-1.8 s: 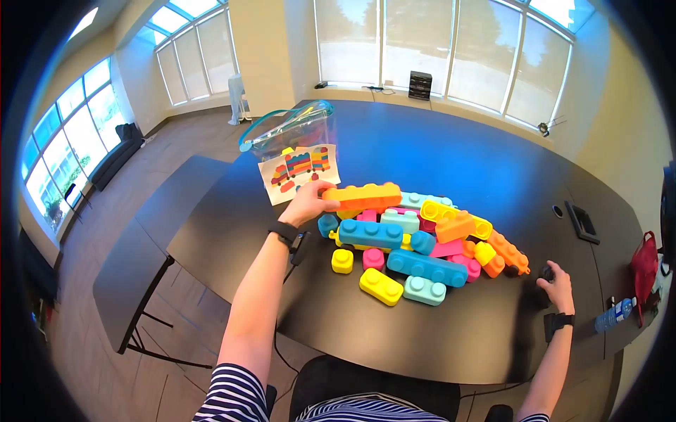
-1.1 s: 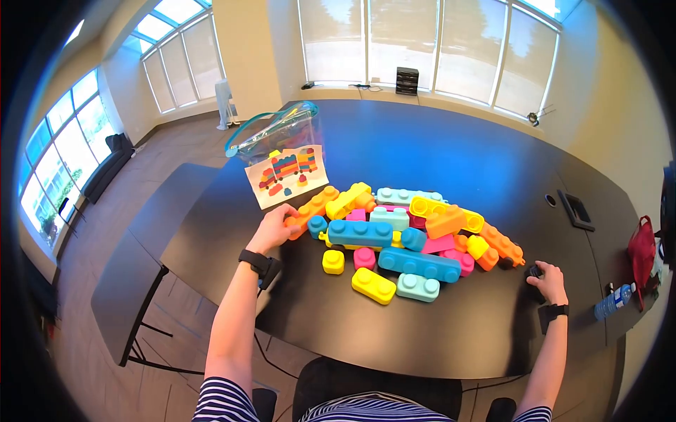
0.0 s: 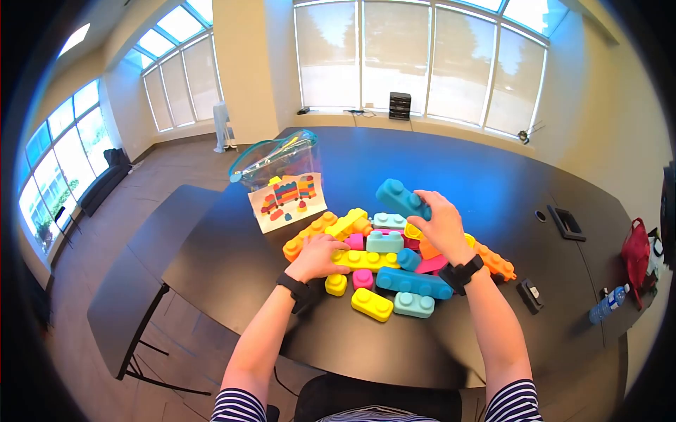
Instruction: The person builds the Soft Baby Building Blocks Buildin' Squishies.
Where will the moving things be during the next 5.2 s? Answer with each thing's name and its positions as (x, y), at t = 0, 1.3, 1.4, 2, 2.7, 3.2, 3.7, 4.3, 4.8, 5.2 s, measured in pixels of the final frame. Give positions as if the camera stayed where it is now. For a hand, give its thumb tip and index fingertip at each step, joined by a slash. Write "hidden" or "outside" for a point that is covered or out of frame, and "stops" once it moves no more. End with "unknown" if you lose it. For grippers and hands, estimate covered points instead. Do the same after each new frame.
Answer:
teal three-stud block: (404, 199) (357, 259) stops
yellow wheeled base: (365, 260) (385, 331) (388, 326) (396, 310) (402, 320) stops
small pink block: (362, 279) (362, 279) (362, 279) (362, 279) (361, 277) (354, 286) (395, 310) (394, 307) (390, 306) (373, 306)
light blue two-stud block: (384, 242) (370, 241) stops
left hand: (347, 273)/(346, 250) (359, 340)/(364, 313) (364, 335)/(369, 307) (378, 320)/(382, 295) (352, 286)/(348, 266) (350, 294)/(346, 271) (377, 324)/(381, 300) (378, 325)/(384, 303) (377, 325)/(380, 304) (374, 326)/(377, 301)
right hand: (411, 219)/(415, 194) (374, 255)/(375, 232) (396, 269)/(396, 246) (418, 332)/(423, 302) (431, 341)/(433, 313) (430, 339)/(434, 313) (430, 339)/(435, 313) (428, 339)/(434, 313) (425, 340)/(432, 313) (422, 340)/(429, 314)

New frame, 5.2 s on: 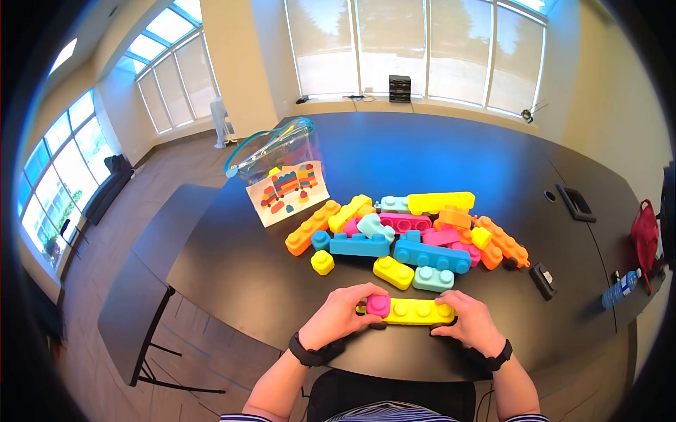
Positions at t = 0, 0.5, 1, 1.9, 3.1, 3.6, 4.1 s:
yellow wheeled base: (412, 311) (412, 313) (402, 312) (401, 311) (396, 323) (410, 326) (409, 326)
small pink block: (378, 306) (373, 307) (359, 303) (358, 301) (369, 305) (388, 310) (392, 309)
pink three-stud block: (405, 223) (405, 223) (405, 223) (404, 196) (408, 310) (426, 313) (426, 313)
left hand: (383, 320)/(386, 294) (381, 319)/(381, 294) (376, 320)/(374, 293) (372, 319)/(369, 288) (374, 324)/(379, 292) (329, 292)/(327, 259) (324, 284)/(326, 259)
right hand: (434, 332)/(441, 304) (414, 272)/(411, 239) (365, 267)/(352, 242) (402, 204)/(412, 188) (412, 326)/(410, 311) (429, 328)/(428, 312) (428, 327)/(426, 311)

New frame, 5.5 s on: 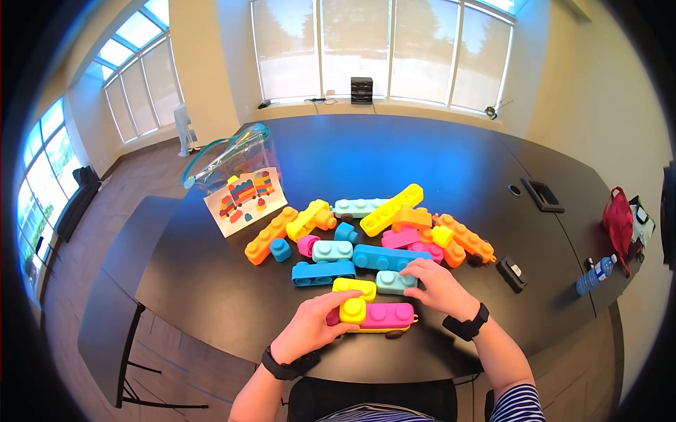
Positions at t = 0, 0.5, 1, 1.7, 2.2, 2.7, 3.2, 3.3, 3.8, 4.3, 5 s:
yellow wheeled base: (375, 330) (372, 330) (373, 331) (369, 331) (370, 333) (364, 332) stops
small pink block: (334, 315) (331, 315) (329, 315) (331, 315) (326, 315) (321, 316) stops
pink three-stud block: (381, 315) (378, 315) (377, 324) (374, 327) (373, 328) stops
small yellow block: (353, 310) (351, 309) (351, 309) (352, 309) (347, 310) (341, 311) stops
light blue two-stud block: (395, 283) (397, 285) (390, 304) (386, 311) (385, 312) (381, 312) (380, 311) (380, 311) (385, 309) (385, 306) (384, 312)
small orange block: (325, 219) (325, 219) (325, 219) (325, 219) (325, 219) (325, 219) (325, 213) (336, 211) (369, 306) stops
small yellow block: (441, 236) (441, 236) (441, 236) (441, 236) (441, 236) (441, 236) (441, 236) (441, 236) (441, 236) (441, 236) (421, 217)
left hand: (359, 330)/(360, 294) (354, 330)/(353, 293) (352, 329)/(350, 294) (352, 329)/(349, 295) (349, 330)/(346, 295) (344, 329)/(341, 295) stops
right hand: (407, 293)/(404, 275) (406, 300)/(403, 283) (409, 316)/(396, 292) (405, 325)/(387, 308) (407, 317)/(393, 295) (336, 218)/(340, 200) (323, 222)/(327, 203) (332, 224)/(329, 203) (369, 323)/(357, 292) (367, 326)/(353, 293) (411, 231)/(416, 203)

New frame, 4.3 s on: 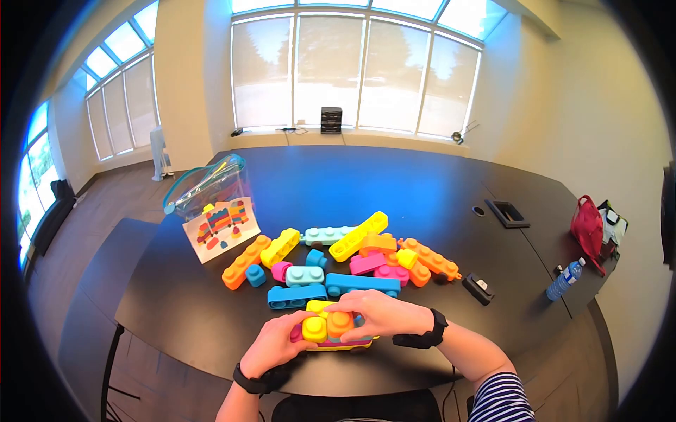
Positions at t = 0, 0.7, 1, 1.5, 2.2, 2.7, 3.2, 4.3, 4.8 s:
yellow wheeled base: (336, 348) (340, 347) (340, 347) (341, 345) (339, 345) (337, 345) (335, 350) (332, 351) (307, 231)
pink three-stud block: (341, 344) (345, 343) (345, 343) (345, 341) (342, 341) (340, 342) (337, 346) (334, 347) (306, 223)
small yellow block: (315, 329) (319, 327) (320, 327) (319, 327) (313, 326) (313, 327) (307, 332) (301, 332) (274, 209)
light blue two-stud block: (356, 323) (361, 327) (362, 326) (361, 325) (350, 335) (346, 337) (344, 340) (340, 339) (312, 207)
small orange block: (340, 324) (341, 323) (342, 323) (342, 323) (339, 322) (339, 322) (333, 325) (326, 323) (292, 191)
small orange block: hidden hidden hidden (390, 256) (367, 313) (366, 320) (360, 322) (354, 318) (320, 184)
light blue wheeled base: (330, 235) (330, 235) (330, 235) (330, 235) (330, 235) (330, 235) (330, 235) (336, 248) (410, 180)
small yellow block: (406, 258) (383, 242) (295, 259) stops
orange two-stud block: (378, 245) (376, 244) (375, 243) (340, 265) stops
left hand: (318, 347)/(315, 318) (318, 348)/(314, 317) (319, 348)/(314, 318) (320, 348)/(315, 319) (319, 346)/(314, 318) (319, 346)/(314, 318) (309, 355)/(303, 326) (308, 360)/(294, 331) (273, 246)/(269, 221)
right hand: (341, 340)/(326, 311) (376, 254)/(381, 229) (362, 241)/(369, 221) (384, 259)/(390, 249) (360, 329)/(361, 302) (364, 336)/(356, 307) (343, 247)/(340, 227) (348, 258)/(340, 241) (405, 209)/(407, 177)

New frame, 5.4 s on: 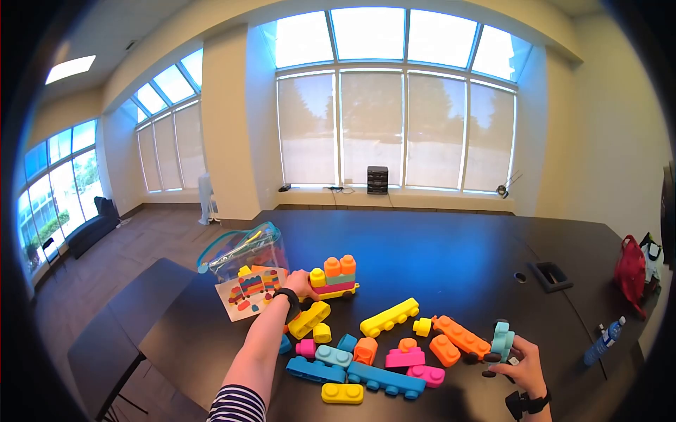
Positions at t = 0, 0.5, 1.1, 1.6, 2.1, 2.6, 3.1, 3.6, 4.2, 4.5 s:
long orange block: hidden hidden (278, 325) (272, 313) (357, 417) (360, 419) (359, 420) (355, 420) stops
light blue wheeled base: (501, 344) (460, 379) outside (346, 421) outside outside outside outside stops
left hand: (318, 300)/(313, 283) (321, 306)/(316, 284) (269, 342)/(261, 326) (259, 335)/(250, 314) outside/(337, 404) outside/(342, 405) outside/(342, 406) (324, 421)/(322, 395) (286, 351)/(278, 331) (274, 352)/(272, 331)
right hand: (488, 370)/(496, 344) (455, 401)/(462, 369) outside/(364, 417) outside/(355, 411) outside/(385, 398) outside/(388, 407) outside/(385, 410) outside/(388, 409) outside/(369, 410) outside/(371, 410)

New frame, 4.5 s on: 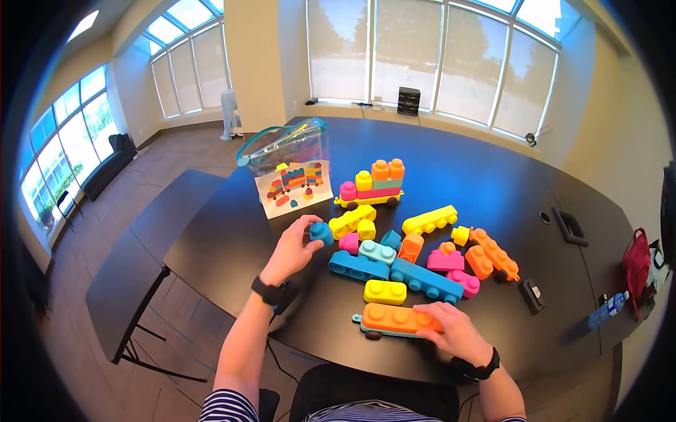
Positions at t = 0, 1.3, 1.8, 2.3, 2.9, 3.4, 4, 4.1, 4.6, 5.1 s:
small teal block: (320, 234) (375, 309) stops
yellow three-stud block: (352, 219) (352, 219) (352, 219) (352, 219) (352, 219) (366, 221) (387, 213) (410, 219) (424, 308) (415, 311)
left hand: (319, 245)/(320, 221) (375, 326)/(385, 294) (372, 324)/(383, 295) (371, 326)/(381, 295) (372, 325)/(380, 295) (372, 325)/(380, 294) (373, 326)/(380, 295) (373, 326)/(380, 294) stops

